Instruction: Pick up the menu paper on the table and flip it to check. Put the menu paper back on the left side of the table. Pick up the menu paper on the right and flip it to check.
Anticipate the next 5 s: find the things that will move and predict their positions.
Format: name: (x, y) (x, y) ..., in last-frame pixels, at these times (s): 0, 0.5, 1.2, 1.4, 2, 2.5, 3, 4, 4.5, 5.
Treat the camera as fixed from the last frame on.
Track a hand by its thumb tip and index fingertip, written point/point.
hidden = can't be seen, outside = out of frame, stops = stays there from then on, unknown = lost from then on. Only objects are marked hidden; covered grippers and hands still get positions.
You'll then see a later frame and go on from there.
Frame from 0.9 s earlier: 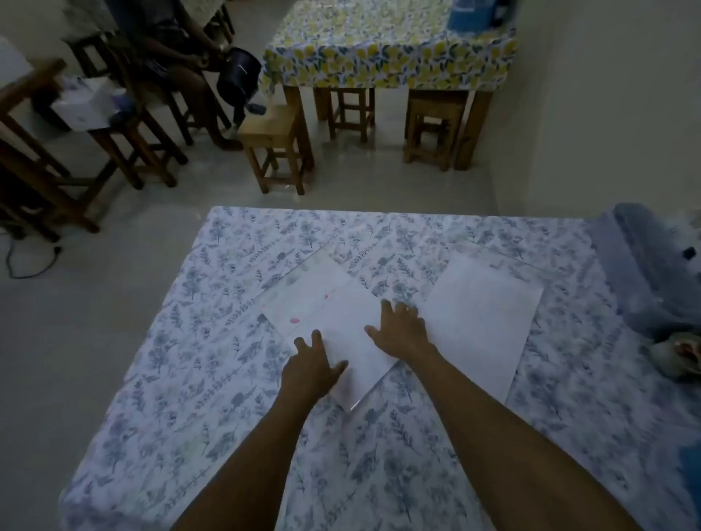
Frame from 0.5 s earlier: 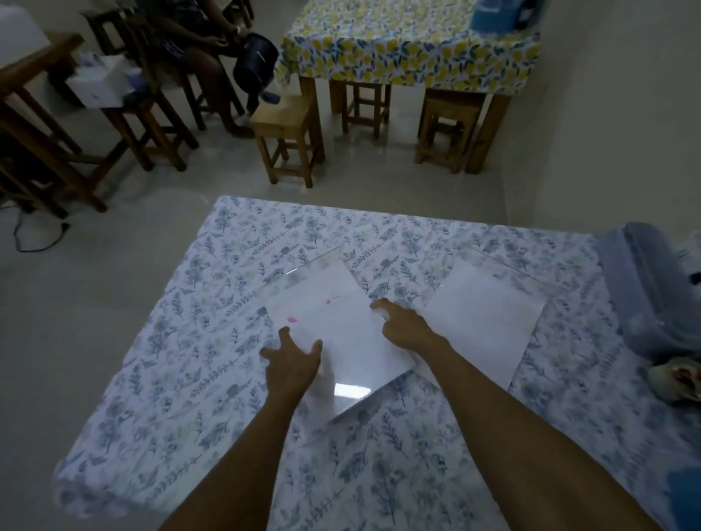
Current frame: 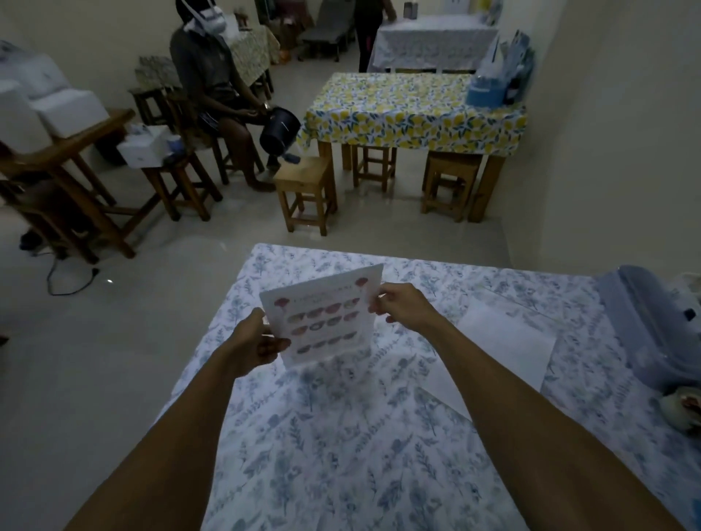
Chinese food menu in clear stand: (324, 316) (309, 308) (289, 263) (285, 253) stops
Thai food menu in clear stand: (498, 353) (498, 353) (498, 353) (498, 353) (498, 353) (498, 353) (490, 367) (531, 315) (528, 303) (535, 285)
left hand: (269, 316)/(283, 333) (288, 357)/(282, 347) (271, 308)/(269, 306) (268, 295)/(266, 294) (298, 318)/(279, 313) (419, 340)/(399, 326) (460, 393)/(438, 368) (497, 280)/(500, 285) (482, 315)/(480, 306) (482, 298)/(483, 297)
right hand: (377, 302)/(370, 304) (358, 337)/(361, 333) (336, 290)/(339, 295) (331, 279)/(334, 282) (346, 303)/(354, 292) (462, 356)/(471, 343) (512, 420)/(532, 419) (618, 324)/(610, 336) (553, 342)/(565, 342) (555, 323)/(566, 328)

